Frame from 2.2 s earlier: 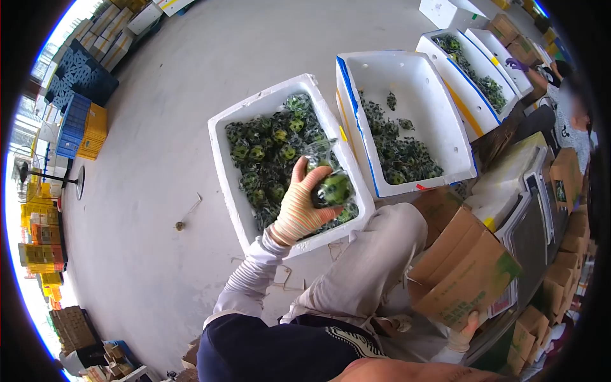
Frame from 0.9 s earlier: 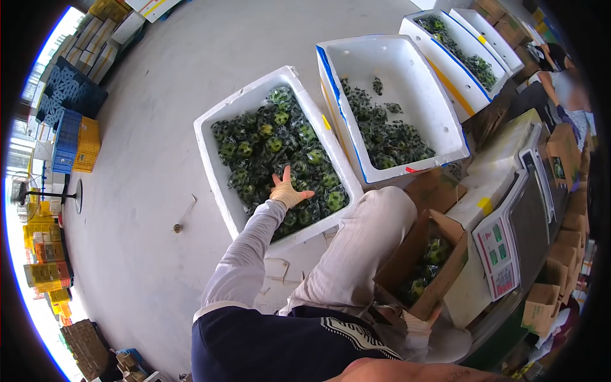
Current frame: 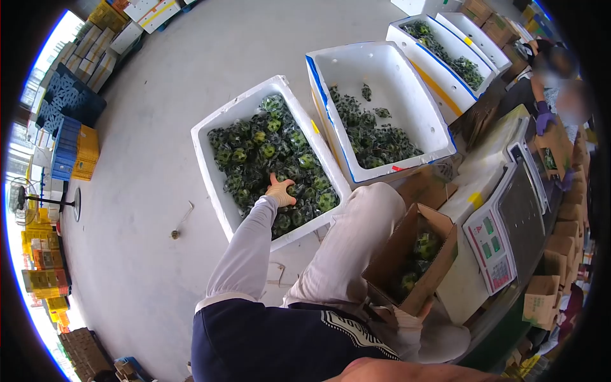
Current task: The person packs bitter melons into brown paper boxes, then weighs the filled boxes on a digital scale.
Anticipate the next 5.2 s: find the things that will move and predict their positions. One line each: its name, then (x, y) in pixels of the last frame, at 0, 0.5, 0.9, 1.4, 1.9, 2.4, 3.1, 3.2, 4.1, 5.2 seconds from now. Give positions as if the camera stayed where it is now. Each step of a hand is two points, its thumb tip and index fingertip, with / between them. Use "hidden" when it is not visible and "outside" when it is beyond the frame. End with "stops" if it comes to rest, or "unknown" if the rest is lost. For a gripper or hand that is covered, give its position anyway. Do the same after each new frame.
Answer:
brown cardboard box with green print: (412, 260) (419, 264) (417, 262) (418, 261) (462, 296) (465, 282) (467, 286) (467, 287) (466, 288) (540, 226)
handful of wrapped green fruit: hidden (285, 191) (270, 179) (455, 270) (468, 295) hidden hidden hidden hidden hidden
green fruit in plastic wrap: hidden hidden hidden hidden hidden (341, 247) (339, 250) (322, 248) hidden hidden
left hand: (294, 203)/(292, 183) (292, 204)/(288, 183) (262, 184)/(270, 172) (421, 302)/(458, 287) (455, 296)/(458, 283) (332, 242)/(333, 245) (337, 263)/(343, 242) (320, 262)/(328, 236) (492, 287)/(490, 284) (527, 187)/(524, 186)
right hand: (430, 296)/(421, 279) (432, 305)/(423, 284) (435, 300)/(425, 280) (445, 305)/(427, 281) (471, 334)/(475, 315) (486, 312)/(497, 302) (478, 314)/(494, 309) (476, 316)/(492, 312) (464, 309)/(465, 308) (539, 260)/(541, 250)

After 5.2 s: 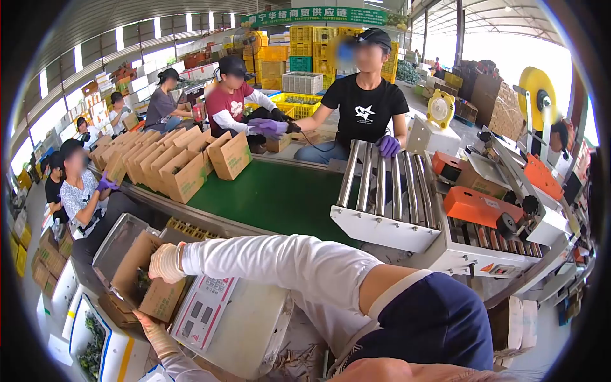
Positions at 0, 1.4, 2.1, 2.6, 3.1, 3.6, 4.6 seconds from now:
brown cardboard box with green print: (151, 277) (151, 283) (138, 309) (138, 309) (151, 287) (156, 278) (156, 278)
green fruit in plastic wrap: hidden hidden hidden hidden hidden (153, 259) (305, 346)
left hand: (134, 314)/(137, 307) (112, 352)/(119, 338) (119, 345)/(125, 337) (115, 349)/(123, 335) outside outside (136, 293)/(129, 287)
right hand: (168, 277)/(162, 276) (147, 293)/(138, 276) (92, 354)/(67, 329) (182, 234)/(179, 229) (154, 260)/(144, 249) (147, 252)/(138, 250) (308, 338)/(296, 338)

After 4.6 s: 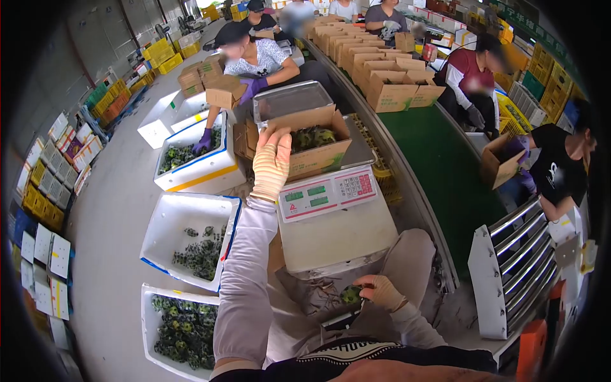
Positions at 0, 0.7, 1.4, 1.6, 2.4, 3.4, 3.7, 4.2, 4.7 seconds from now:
green fruit in plastic wrap: (351, 294) (307, 303) (297, 289) (296, 281) (296, 134) (294, 140) (294, 140) hidden hidden
green fruit in plastic wrap: hidden hidden (290, 142) (293, 140) (345, 224) (319, 238) stops
left hand: (288, 138)/(285, 130) (313, 306)/(310, 289) (285, 292)/(291, 276) (282, 289)/(288, 269) (299, 142)/(287, 125) (275, 141)/(263, 128) (265, 123)/(273, 118) (274, 129)/(275, 122) (274, 128)/(279, 125)
right hand: (362, 292)/(355, 282) (317, 301)/(310, 294) (302, 143)/(303, 137) (299, 138)/(298, 131) (365, 217)/(364, 213) (370, 171)/(368, 162) (340, 110)/(327, 105) (328, 115)/(323, 108) (320, 126)/(322, 121)

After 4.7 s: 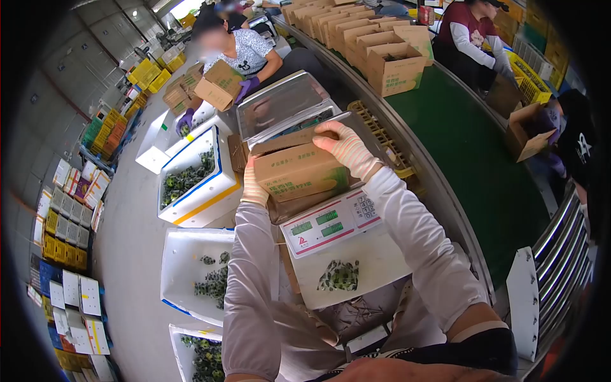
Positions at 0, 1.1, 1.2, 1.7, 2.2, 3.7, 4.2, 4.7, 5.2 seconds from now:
brown cardboard box with green print: (301, 167) (488, 188) (488, 188) (488, 188) (488, 188) (488, 188) hidden hidden hidden
brown cardboard box with green print: (280, 283) (280, 283) (280, 283) (280, 283) (274, 259) (366, 261) (368, 265) stops
green fruit in plastic wrap: (340, 276) (340, 276) (340, 276) (198, 352) hidden hidden hidden hidden hidden
thin white plastic strap: hidden hidden hidden hidden hidden (280, 274) (216, 295) (241, 332) (297, 332)
left hand: (258, 154)/(263, 148) (458, 214)/(432, 187) (386, 259)/(370, 238) (211, 349)/(189, 348) (231, 359)/(218, 354) (285, 285)/(284, 280) (200, 318)/(208, 312) (220, 339)/(246, 329) (278, 341)/(288, 327)
right hand: (314, 142)/(316, 133) (387, 305)/(390, 296) (385, 301)/(387, 292) (307, 329)/(301, 321) (280, 291)/(281, 277) (409, 247)/(416, 226) (259, 314)/(234, 297) (247, 298)/(248, 306) (323, 336)/(321, 324)

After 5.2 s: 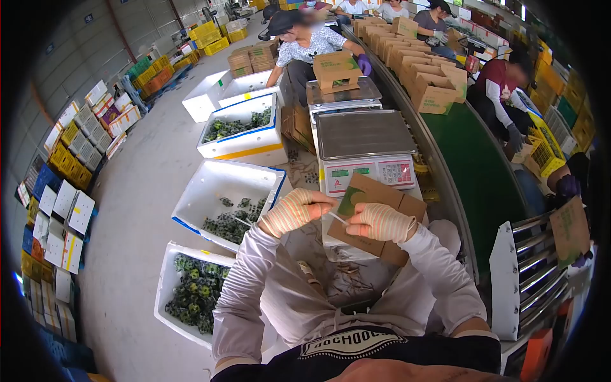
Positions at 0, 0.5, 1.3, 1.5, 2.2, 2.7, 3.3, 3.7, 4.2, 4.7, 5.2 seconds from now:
brown cardboard box with green print: (377, 218) (377, 218) (377, 218) (377, 218) (377, 218) (377, 218) (377, 218) (376, 220) (361, 199) (360, 198) (362, 203)
thin white plastic strap: (336, 216) (351, 214) (346, 234) (348, 261) (382, 265) (420, 340) outside hidden hidden hidden hidden
left hand: (328, 206)/(335, 203) (343, 212)/(346, 216) (346, 239)/(347, 233) (347, 262)/(346, 259) (375, 261)/(377, 256) (372, 281)/(373, 266) (399, 268)/(404, 258) (339, 216)/(328, 199) (312, 202)/(317, 193) (341, 174)/(339, 170) (353, 184)/(343, 175)
right hand: (352, 231)/(350, 225) (352, 240)/(354, 232) (355, 236)/(350, 214) (353, 265)/(346, 243) (385, 280)/(389, 255) (414, 293)/(410, 286) outside (437, 328)/(434, 332) (411, 191)/(414, 168) (401, 194)/(393, 172) (377, 235)/(371, 205)

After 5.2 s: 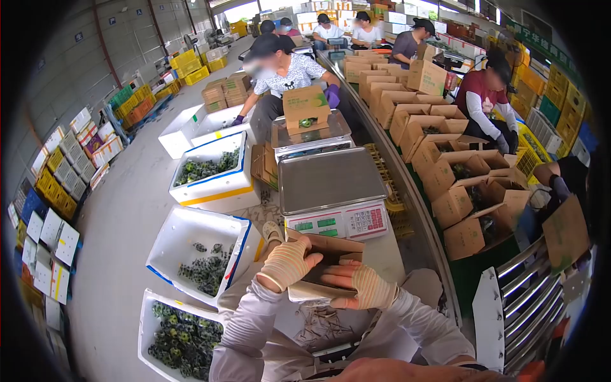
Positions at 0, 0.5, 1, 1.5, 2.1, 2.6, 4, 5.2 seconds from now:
brown cardboard box with green print: (323, 265) (337, 273) (336, 260) (204, 271) (202, 270) (241, 253) (279, 278) (276, 287)
left hand: (308, 251)/(298, 241) (299, 246)/(297, 246) (207, 351)/(193, 352) (222, 352)/(205, 345) (233, 356)/(217, 346) (228, 352)/(209, 341) (234, 358)/(226, 353) (232, 357)/(224, 355)
right hand: (334, 307)/(326, 277) (333, 271)/(337, 240) (329, 280)/(314, 242) (209, 311)/(204, 279) (192, 301)/(199, 283) (234, 275)/(233, 270) (282, 297)/(274, 290) (288, 310)/(279, 302)

